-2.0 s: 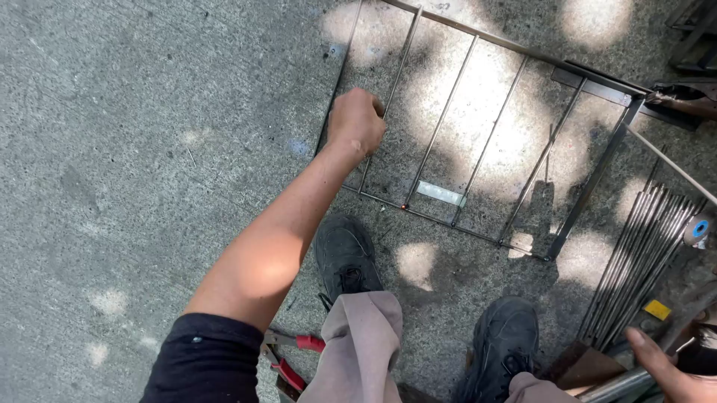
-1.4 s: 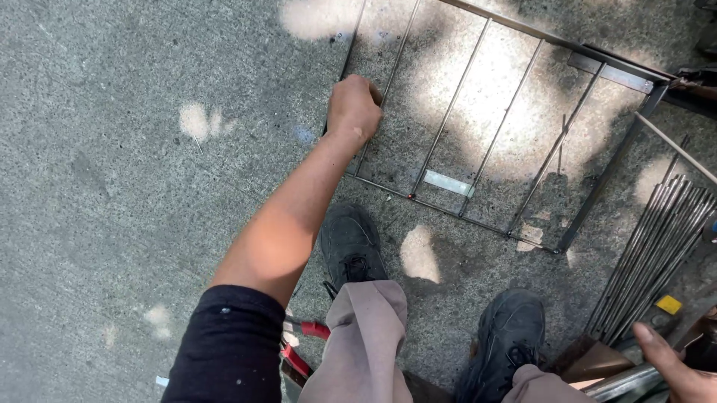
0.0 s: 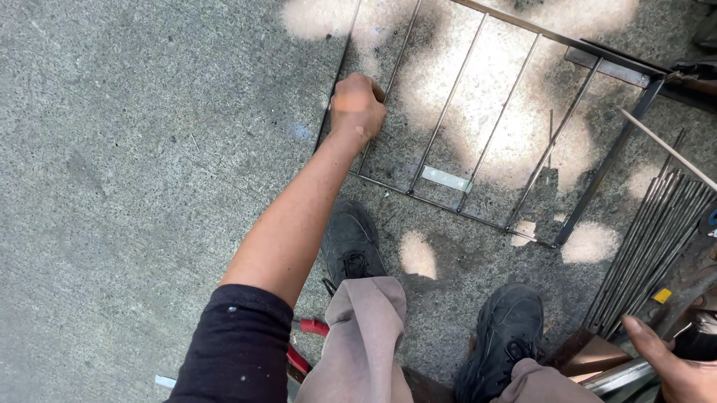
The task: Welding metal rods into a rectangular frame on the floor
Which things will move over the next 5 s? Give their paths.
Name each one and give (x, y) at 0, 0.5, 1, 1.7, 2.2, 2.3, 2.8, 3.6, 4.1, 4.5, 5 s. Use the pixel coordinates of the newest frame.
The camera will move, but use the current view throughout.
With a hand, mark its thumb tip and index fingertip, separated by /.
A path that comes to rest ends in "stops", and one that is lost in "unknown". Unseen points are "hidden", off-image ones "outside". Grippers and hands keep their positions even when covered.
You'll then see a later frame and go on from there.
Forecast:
small flat metal spacer strip: (446, 179) (446, 179) (448, 176) (402, 138) (393, 142) (394, 143) (392, 144) (406, 138) (398, 137) stops
rectangular metal frame with rods: (484, 111) (487, 108) (483, 101) (479, 90) (477, 88) (476, 87) (477, 82) (477, 82) (477, 82) (477, 82) (485, 79)
left hand: (366, 111)/(382, 106) (372, 104)/(377, 104) (415, 156)/(420, 159) (367, 110)/(372, 108) (357, 119)/(356, 110) (359, 125)/(358, 118) (398, 108)/(365, 99) (407, 136)/(366, 93) (354, 96)/(356, 89) (353, 90)/(359, 86) (349, 93)/(348, 92)
right hand: (641, 350)/(638, 326) (636, 343)/(643, 326) (632, 341)/(643, 322) (640, 330)/(651, 333) (641, 349)/(642, 320) (639, 322)/(650, 320) (663, 342)/(654, 308) (641, 349)/(642, 305) (665, 340)/(652, 314) (684, 333)/(654, 298) (617, 314)/(672, 258)

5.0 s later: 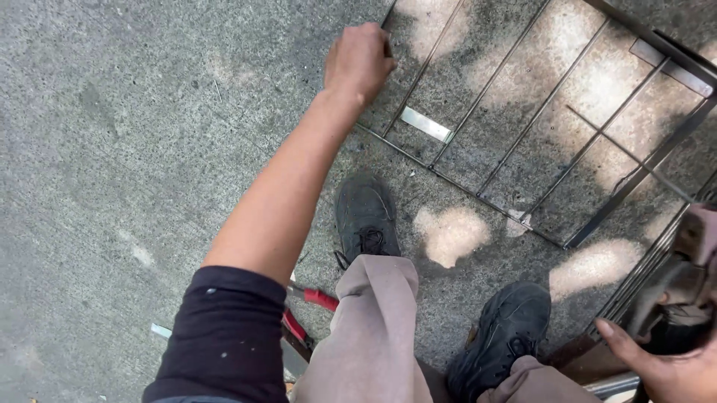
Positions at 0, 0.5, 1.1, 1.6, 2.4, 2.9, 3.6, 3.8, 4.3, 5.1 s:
pink welding electrode holder: (679, 269) (544, 239) (525, 239) (506, 236) (488, 238) (491, 240) (486, 237) (484, 238) (476, 235) (471, 233)
rectangular metal frame with rods: (529, 81) (531, 72) (537, 76) (540, 79) (530, 86) (530, 86) (528, 86) (526, 88) (526, 91) (528, 97)
left hand: (390, 61)/(389, 60) (406, 88)/(390, 72) (407, 66)/(384, 78) (413, 88)/(400, 66) (445, 126)/(410, 68) (414, 89)/(401, 78) (396, 84)/(400, 72) (390, 85)/(398, 78) (397, 77)/(392, 78) (404, 93)/(401, 81)
right hand: (606, 329)/(669, 286) (509, 311)/(560, 250) (494, 314)/(541, 256) (482, 303)/(534, 250) (472, 302)/(517, 252) (473, 304)/(514, 255) (466, 305)/(511, 252) (465, 305)/(508, 251) (456, 294)/(502, 240) (452, 294)/(495, 241)

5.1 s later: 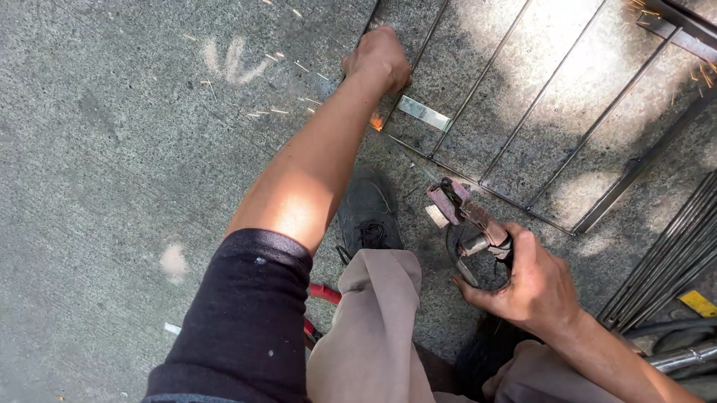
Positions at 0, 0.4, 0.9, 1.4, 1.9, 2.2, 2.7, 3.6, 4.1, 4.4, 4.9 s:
pink welding electrode holder: (477, 218) (473, 219) (479, 220) (477, 217) (476, 215) (479, 214) (483, 216) (534, 222) outside outside outside
rectangular metal frame with rods: (531, 59) (523, 66) (528, 63) (529, 59) (528, 60) (530, 56) (535, 56) (529, 56) (574, 59) (569, 63) (579, 43)
left hand: (396, 77)/(391, 65) (387, 84)/(387, 62) (388, 77)/(390, 70) (388, 78)/(387, 56) (399, 83)/(390, 69) (391, 77)/(388, 58) (393, 77)/(395, 56) (394, 85)/(385, 72) (393, 40)/(394, 20) (390, 43)/(394, 21) (433, 84)/(418, 83)
right hand: (463, 284)/(503, 225) (458, 281)/(493, 225) (464, 281)/(508, 225) (462, 279)/(507, 224) (459, 276)/(503, 221) (462, 278)/(507, 218) (465, 279)/(508, 219) (507, 294)/(563, 230) outside outside outside

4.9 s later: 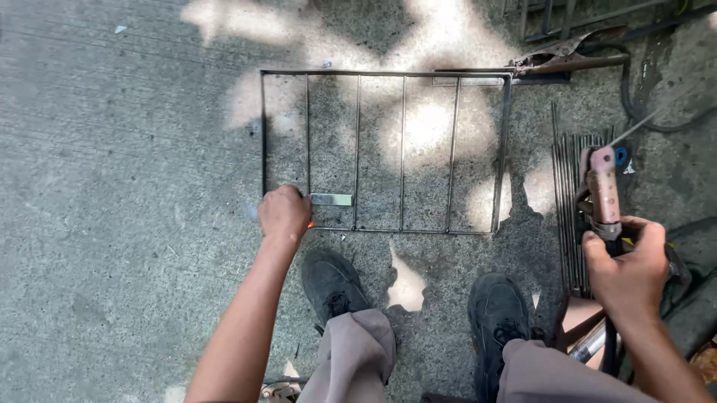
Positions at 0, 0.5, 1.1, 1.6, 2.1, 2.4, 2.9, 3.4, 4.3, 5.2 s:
small flat metal spacer strip: (330, 199) (316, 201) (443, 112) (459, 100) (461, 105) (463, 108) (466, 105) (467, 99) (478, 95) (478, 95)
pink welding electrode holder: (605, 196) (690, 160) (644, 126) (649, 130) (636, 132) (635, 132) (630, 136) (629, 137) (621, 143) (617, 135)
left hand: (304, 201)/(296, 205) (296, 208)/(293, 208) (429, 104)/(427, 112) (437, 93)/(438, 95) (440, 102)/(444, 108) (447, 110)/(442, 106) (441, 118)/(443, 99) (440, 115)/(442, 98) (451, 84)/(440, 97) (444, 80)/(404, 82)
right hand: (596, 239)/(626, 225) (667, 210)/(704, 192) (628, 175)/(653, 156) (632, 184)/(656, 164) (623, 189)/(644, 166) (624, 184)/(643, 164) (619, 186)/(638, 168) (618, 186)/(637, 169) (610, 194)/(629, 175) (601, 181)/(627, 164)

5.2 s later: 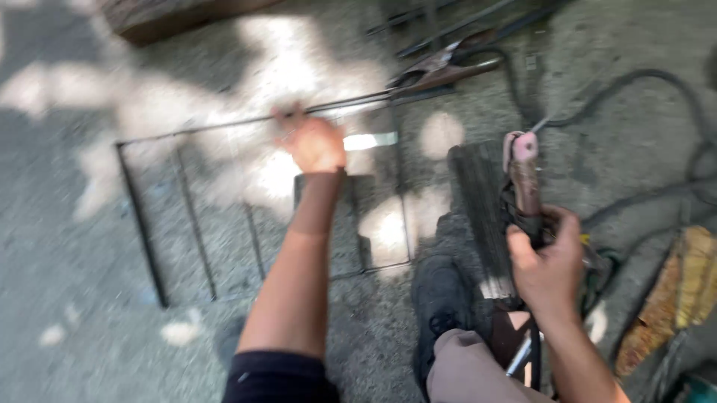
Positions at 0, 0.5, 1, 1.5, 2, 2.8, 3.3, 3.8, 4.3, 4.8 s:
pink welding electrode holder: (524, 185) (613, 135) (597, 161) (597, 161) (597, 161) (597, 161) (597, 161) (597, 160) (616, 161) (474, 199)
steel-handled hammer: (522, 353) (522, 353) (590, 302) (464, 201) (385, 185) (466, 238) (455, 243) stops
left hand: (355, 118)/(314, 121) (327, 125)/(317, 116) (349, 156)/(322, 146) (368, 175)/(312, 108) (367, 176)/(313, 109) (350, 134)/(307, 112) (358, 136)/(306, 112) (364, 162)/(311, 106) (364, 173)/(310, 114) (365, 174)/(315, 114)
right hand: (517, 232)/(541, 210) (566, 171)/(611, 153) (580, 278)/(591, 295) (448, 177)/(456, 175) (385, 157)/(390, 163) (454, 214)/(464, 224) (407, 141)/(414, 142) (559, 179)/(605, 178) (590, 199)/(621, 191) (451, 260)/(506, 199)

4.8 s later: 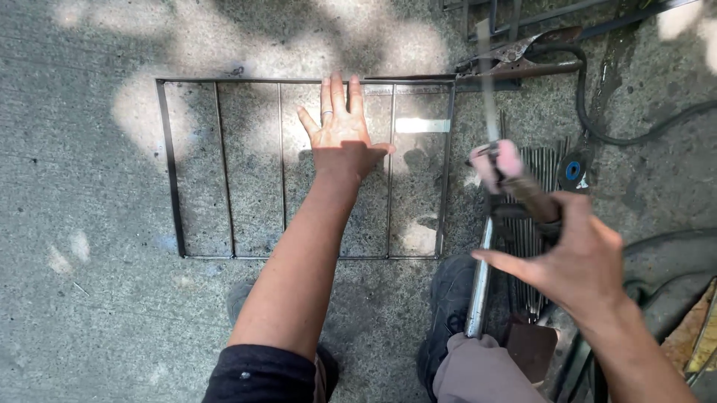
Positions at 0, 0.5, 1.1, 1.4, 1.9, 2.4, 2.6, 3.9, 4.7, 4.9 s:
pink welding electrode holder: (521, 190) (496, 192) (469, 192) (466, 189) (463, 188) (460, 186) (459, 185) (462, 183) (490, 193) (558, 206)
left hand: (395, 150)/(351, 76) (401, 153)/(370, 161) (394, 150)/(347, 62) (391, 153)/(349, 76) (386, 155)/(347, 82) (388, 154)/(347, 85) (390, 153)/(348, 86) (391, 152)/(346, 84) (396, 151)/(347, 83) (410, 130)/(372, 138)
right hand: (484, 251)/(553, 194) (465, 259)/(504, 213) (449, 243)/(495, 204) (448, 235)/(493, 197) (443, 235)/(491, 195) (440, 232)/(488, 194) (440, 231)/(486, 194) (442, 228)/(488, 189) (455, 239)/(507, 205) (500, 240)/(563, 223)

